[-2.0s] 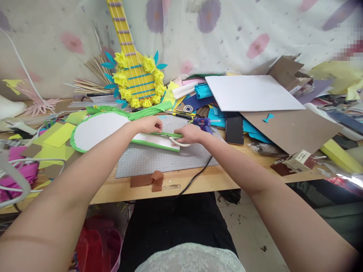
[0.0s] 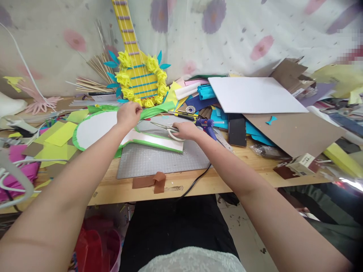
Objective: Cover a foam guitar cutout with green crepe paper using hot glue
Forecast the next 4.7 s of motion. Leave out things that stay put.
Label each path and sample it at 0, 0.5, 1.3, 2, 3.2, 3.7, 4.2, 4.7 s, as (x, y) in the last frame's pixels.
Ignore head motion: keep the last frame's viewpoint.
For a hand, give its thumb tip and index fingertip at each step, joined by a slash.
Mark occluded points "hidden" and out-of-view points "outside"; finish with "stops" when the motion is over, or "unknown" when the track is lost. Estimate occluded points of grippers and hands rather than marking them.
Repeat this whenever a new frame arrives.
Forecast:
white foam guitar cutout with green edging: (111, 127) (111, 127) (113, 131) (129, 135) (126, 136) stops
blue hot glue gun: (206, 125) (206, 125) (206, 125) (208, 118) (178, 117) (168, 120) (170, 119) (183, 118)
left hand: (140, 111)/(141, 112) (138, 117)/(140, 116) (151, 142)/(150, 130) (169, 139)/(166, 126) (156, 136)/(155, 136) (152, 136)/(151, 132) stops
right hand: (170, 135)/(174, 130) (172, 130)/(173, 125) (203, 131)/(211, 136) (199, 122)/(202, 128) (174, 123)/(178, 125) (165, 126)/(173, 127) (166, 126)/(174, 127) (178, 124)/(187, 126)

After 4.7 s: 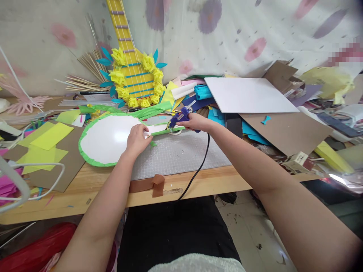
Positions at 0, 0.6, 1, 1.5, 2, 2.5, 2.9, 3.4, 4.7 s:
white foam guitar cutout with green edging: (121, 137) (121, 137) (122, 137) (122, 137) (118, 137) (117, 138) (110, 138) (112, 139) (114, 140)
blue hot glue gun: (181, 118) (197, 115) (206, 114) (212, 115) (207, 125) stops
left hand: (150, 137)/(147, 133) (150, 136)/(147, 133) (150, 136)/(147, 132) (149, 136)/(146, 132) (148, 136)/(145, 131) (157, 136)/(152, 119) (151, 143)/(149, 130) (161, 141)/(160, 130) (171, 137)/(160, 130)
right hand: (176, 124)/(185, 126) (191, 123)/(200, 124) (199, 122)/(209, 124) (206, 122)/(213, 124) (200, 128)/(205, 128) (201, 140)/(210, 141) (175, 140)/(178, 120) (178, 140)/(180, 127) (180, 137)/(181, 131)

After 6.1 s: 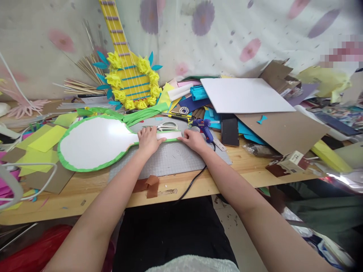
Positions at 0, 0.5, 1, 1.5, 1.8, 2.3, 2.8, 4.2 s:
left hand: (165, 138)/(156, 132) (163, 136)/(158, 133) (154, 140)/(157, 132) (152, 137)/(157, 132) (150, 141)/(153, 131) (141, 135)/(144, 135) (144, 144)/(145, 136) (149, 145)/(150, 134)
right hand: (179, 137)/(186, 140) (171, 135)/(177, 134) (170, 134)/(174, 135) (163, 145)/(156, 142) (164, 144)/(157, 141) (161, 145)/(154, 140) (153, 149)/(144, 144) (185, 137)/(190, 142)

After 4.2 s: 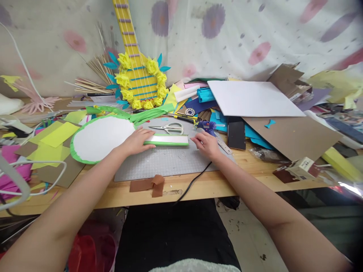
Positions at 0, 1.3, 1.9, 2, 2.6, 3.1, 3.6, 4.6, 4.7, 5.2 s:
blue hot glue gun: (208, 128) (182, 124) (167, 124) (167, 125) (165, 123) (172, 123) (182, 122) (200, 122) (202, 122) (208, 124)
left hand: (154, 145)/(156, 133) (151, 140)/(152, 121) (152, 141)/(150, 123) (152, 140)/(150, 123) (152, 140)/(151, 130) stops
right hand: (191, 137)/(195, 143) (177, 129)/(178, 129) (161, 129)/(167, 131) (162, 130)/(167, 132) (160, 128)/(165, 129) (167, 128)/(172, 129) (178, 127)/(181, 129) (194, 127)/(199, 130) (196, 127)/(201, 130) (203, 127)/(207, 132)

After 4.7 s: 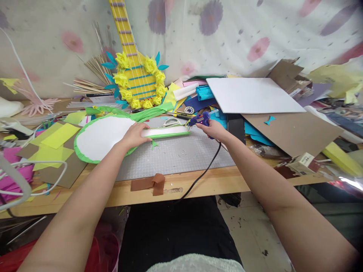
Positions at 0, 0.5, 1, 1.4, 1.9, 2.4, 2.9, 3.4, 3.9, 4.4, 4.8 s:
blue hot glue gun: (201, 120) (207, 122) (206, 126) stops
left hand: (151, 139)/(149, 130) (151, 139)/(149, 130) (151, 140)/(153, 128) (151, 140)/(153, 131) (150, 140)/(152, 130) (160, 137)/(165, 129) (166, 140)/(171, 123) (171, 137)/(174, 127) (173, 136)/(178, 125) (169, 134)/(170, 123) (173, 134)/(174, 122)
right hand: (195, 125)/(201, 128) (202, 125)/(207, 130) (202, 128)/(208, 127) (205, 133)/(208, 136) (159, 140)/(163, 126) (170, 140)/(166, 127) (175, 138)/(172, 126) (177, 137)/(182, 121) (180, 135)/(178, 117) stops

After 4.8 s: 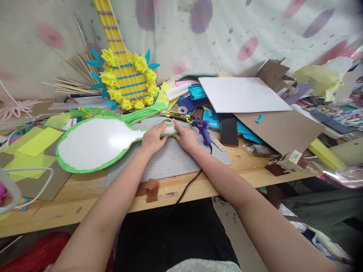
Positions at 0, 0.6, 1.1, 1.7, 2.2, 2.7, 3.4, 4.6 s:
white foam guitar cutout with green edging: (107, 142) (105, 141) (106, 142) (106, 142) (96, 132) (112, 110) (98, 125) (78, 121)
left hand: (166, 135)/(167, 123) (166, 136)/(170, 123) (166, 137)/(164, 120) (159, 138)/(154, 120) (140, 140)/(142, 129) (135, 131)/(146, 119) (151, 140)/(160, 128) (141, 122)/(143, 108)
right hand: (175, 134)/(172, 119) (174, 135)/(169, 121) (174, 136)/(174, 117) (172, 138)/(170, 122) (177, 127)/(171, 122) (168, 140)/(163, 139) unknown

